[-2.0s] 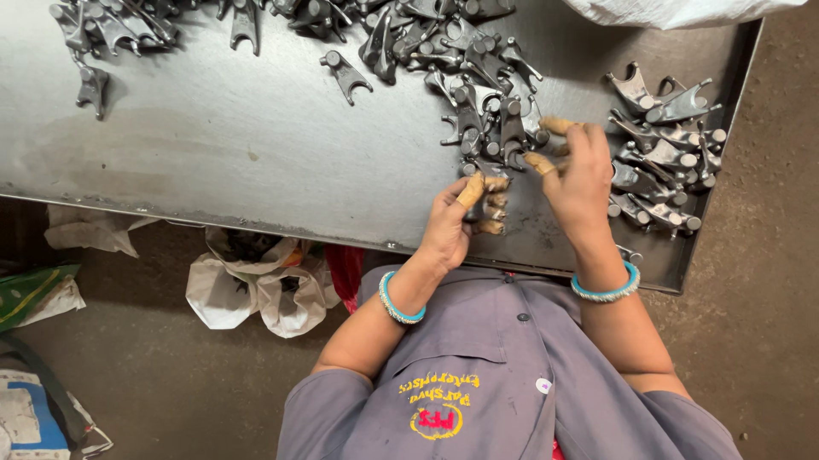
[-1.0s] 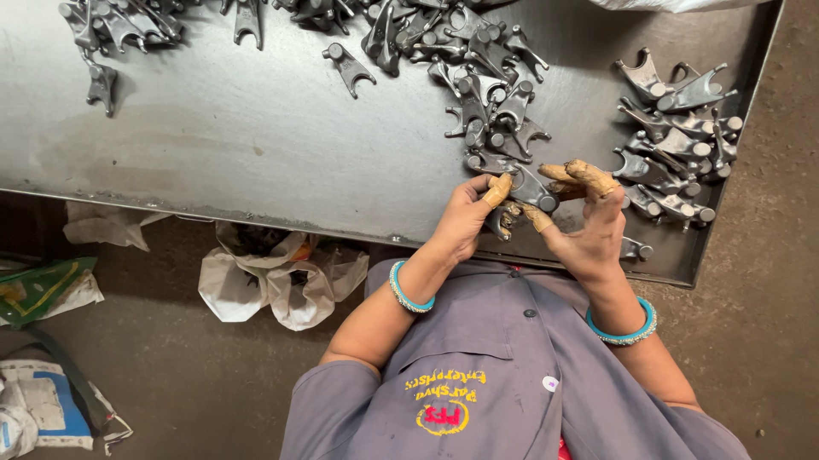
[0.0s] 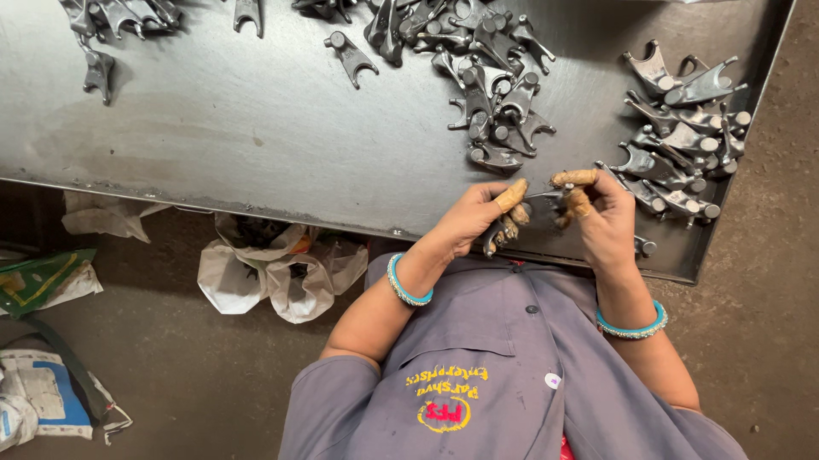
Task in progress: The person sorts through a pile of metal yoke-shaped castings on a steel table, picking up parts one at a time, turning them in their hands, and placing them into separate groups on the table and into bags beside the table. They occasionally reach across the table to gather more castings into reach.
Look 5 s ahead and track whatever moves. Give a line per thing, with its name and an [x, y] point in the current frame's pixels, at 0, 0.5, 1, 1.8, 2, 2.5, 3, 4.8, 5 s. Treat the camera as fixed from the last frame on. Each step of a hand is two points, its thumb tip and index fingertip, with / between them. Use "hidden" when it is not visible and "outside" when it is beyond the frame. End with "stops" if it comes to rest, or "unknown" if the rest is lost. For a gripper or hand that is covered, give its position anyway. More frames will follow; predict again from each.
bunch of metal yoke castings: [495, 234] [484, 223] [444, 201] [470, 211] [488, 219] [479, 217] [441, 197] hidden hidden
metal yoke casting: [555, 198] [506, 222] [518, 181] [567, 181] [574, 179] [508, 204] [460, 179] hidden hidden
metal yoke casting: [494, 157] [494, 157] [494, 157] [521, 165] [536, 163] [534, 163] [526, 172] hidden hidden
left hand: [517, 189]/[525, 205] [482, 172]/[506, 202] [455, 168]/[458, 155] [493, 184]/[495, 168] [508, 191]/[510, 178] [479, 160]/[528, 184] [427, 144]/[479, 161] outside outside
right hand: [567, 192]/[563, 181] [527, 217]/[540, 192] [529, 200]/[531, 187] [595, 182]/[583, 182] [602, 180]/[587, 184] [543, 213]/[549, 192] [509, 192]/[535, 176] [563, 192]/[578, 183] [548, 192]/[562, 181]

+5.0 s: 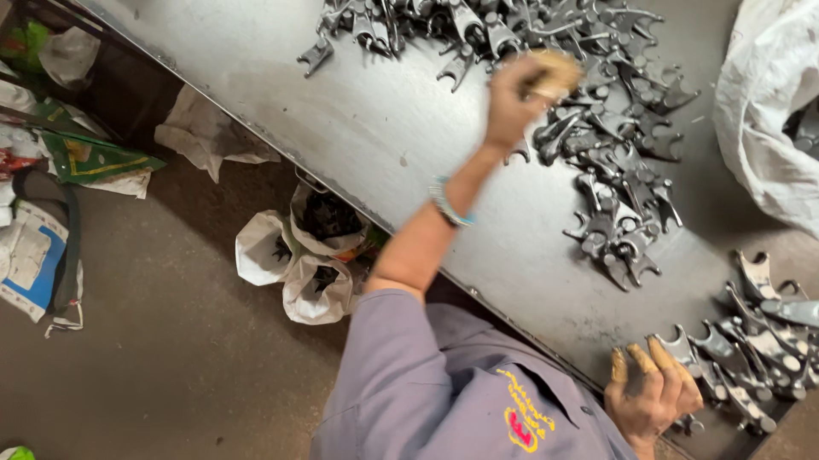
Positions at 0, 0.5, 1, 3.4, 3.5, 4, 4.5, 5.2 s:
heap of metal yoke castings: [576, 83] [576, 83] outside [534, 116] [534, 116] [534, 116] [525, 169] [560, 171]
small cluster of metal yoke castings: hidden [333, 6] [333, 6] [333, 6] [348, 33] [406, 112] [395, 174] [417, 142]
left hand: [568, 76]/[574, 55] outside [428, 8]/outside [435, 11]/outside outside [434, 114]/[432, 89] [402, 247]/[386, 148] [501, 285]/[467, 192]

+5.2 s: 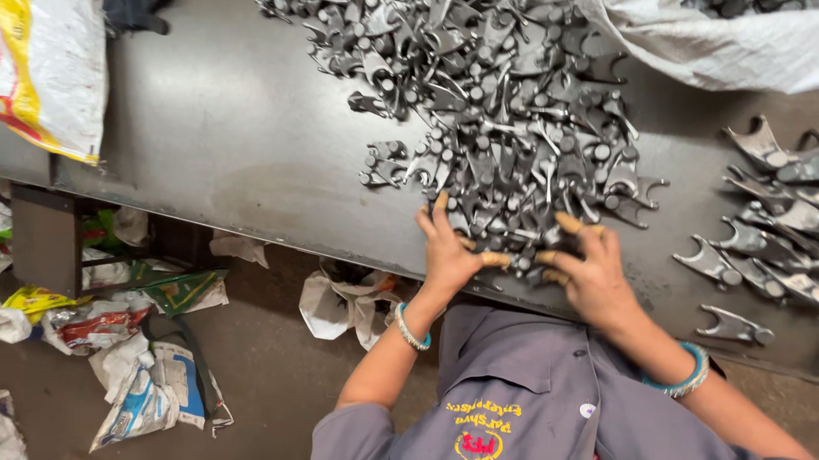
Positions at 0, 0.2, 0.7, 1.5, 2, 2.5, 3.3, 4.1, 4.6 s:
heap of metal yoke castings: [505, 134] [520, 150] [530, 169] stops
metal yoke casting: hidden hidden [588, 257] [626, 283] [658, 274] [630, 281] [629, 269] [573, 276] hidden
bunch of metal yoke castings: hidden hidden hidden [559, 275] [602, 274] [594, 285] [548, 250] [567, 281] [534, 262]
metal yoke casting: hidden hidden hidden hidden hidden [549, 232] [568, 234] [607, 254] [612, 261]
left hand: [511, 259]/[441, 190] [533, 243]/[452, 183] [509, 249]/[459, 201] [568, 286]/[555, 258] [593, 277]/[582, 250] [581, 258]/[607, 260] [564, 250]/[560, 225] [568, 245]/[600, 256] [536, 244]/[563, 228]
right hand: [550, 276]/[542, 257] [591, 242]/[572, 234] [606, 261]/[604, 243] [632, 301]/[648, 297] [696, 278]/[680, 275] [657, 288]/[661, 287] [624, 284]/[651, 263] [639, 264]/[649, 253] [619, 276]/[641, 258]

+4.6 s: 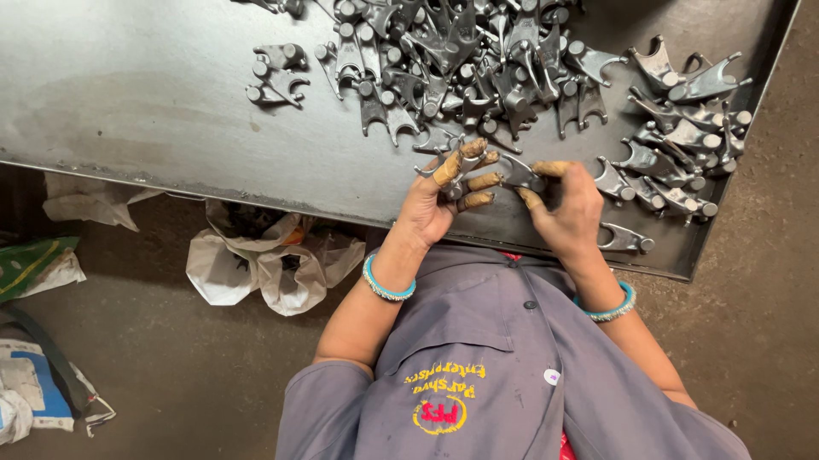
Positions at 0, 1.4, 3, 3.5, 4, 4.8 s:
bunch of metal yoke castings: [450, 179] [468, 186] [334, 212] [238, 298] [239, 314] [470, 183]
metal yoke casting: [520, 175] [552, 192] [366, 210] hidden hidden hidden
left hand: [453, 159]/[476, 144] [486, 179]/[503, 171] [349, 213]/[329, 195] [232, 292]/[222, 288] [222, 288]/[220, 296] [473, 176]/[494, 164]
right hand: [524, 190]/[544, 169] [568, 207]/[606, 183] [526, 119]/[539, 68] unknown

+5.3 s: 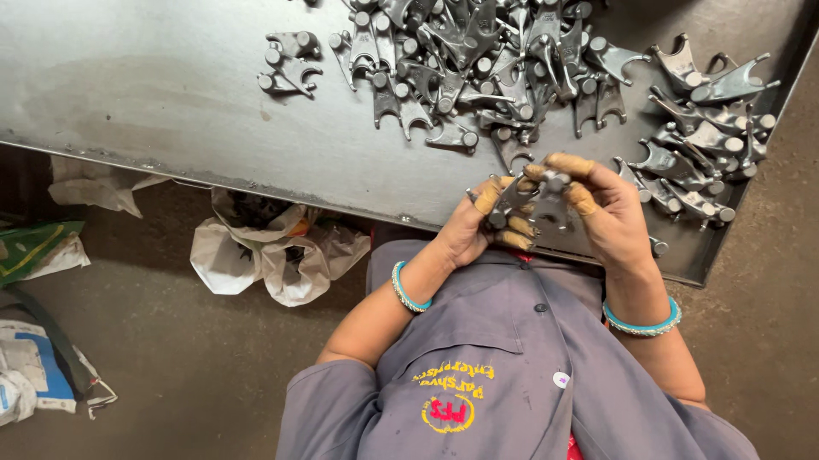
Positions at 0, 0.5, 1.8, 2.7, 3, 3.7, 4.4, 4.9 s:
bunch of metal yoke castings: [503, 207] [496, 211] [498, 203] [483, 220] [485, 213] hidden hidden hidden
metal yoke casting: [552, 195] [504, 212] hidden hidden hidden hidden hidden hidden
metal yoke casting: [512, 149] [512, 149] [512, 149] [571, 169] [568, 184] [597, 163] hidden hidden
metal yoke casting: hidden hidden hidden hidden hidden hidden [565, 90] [570, 130]
left hand: [495, 187]/[523, 187] [483, 187]/[512, 188] [483, 183]/[531, 189] [477, 196]/[519, 193] [482, 181]/[523, 180] unknown
right hand: [570, 188]/[561, 161] [516, 141]/[560, 93] [549, 172]/[562, 151] [592, 165]/[583, 147] [585, 173]/[581, 156] [619, 180]/[641, 143] [551, 117]/[581, 71] [562, 160]/[601, 129]

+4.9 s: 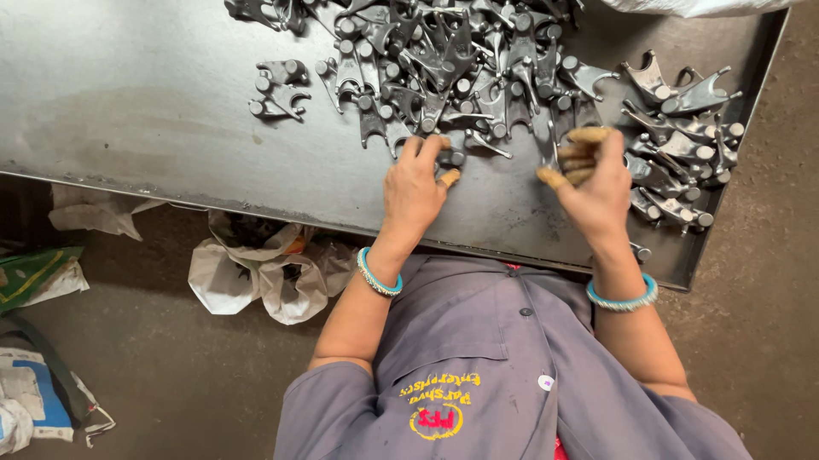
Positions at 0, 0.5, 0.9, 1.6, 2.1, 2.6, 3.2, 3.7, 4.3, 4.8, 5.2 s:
metal yoke casting: [549, 143] [539, 177] [559, 186] [507, 202] [454, 190] [499, 223] [489, 223] [478, 206] [495, 229] [471, 227] [459, 207]
metal yoke casting: [444, 157] [495, 173] [496, 172] [484, 223] [447, 205] [479, 233] [472, 238] [464, 225] [475, 246] [456, 242] [447, 227]
metal yoke casting: [486, 143] [485, 145] [481, 153] [514, 167] [510, 167] [543, 194] [531, 193] [684, 136] hidden hidden hidden
metal yoke casting: hidden [586, 117] [586, 117] [586, 117] [586, 117] [586, 117] [586, 117] [586, 117] [567, 112] [557, 125] [578, 122]
left hand: [459, 174]/[447, 139] [493, 191]/[487, 131] [498, 191]/[490, 154] [475, 168]/[511, 186] [446, 156]/[464, 163] [513, 196]/[518, 194] [507, 188]/[517, 206] [485, 169]/[499, 195] [524, 217]/[538, 209] [491, 205]/[510, 202] [475, 181]/[491, 183]
right hand: [542, 171]/[577, 141] [532, 206]/[569, 173] [556, 197]/[584, 177] [536, 217]/[544, 197] [507, 178]/[521, 153] [572, 194]/[575, 163] [551, 204]/[546, 182] [681, 155]/[716, 137] [538, 126]/[569, 83] [551, 189]/[552, 171] [551, 184]/[545, 160]

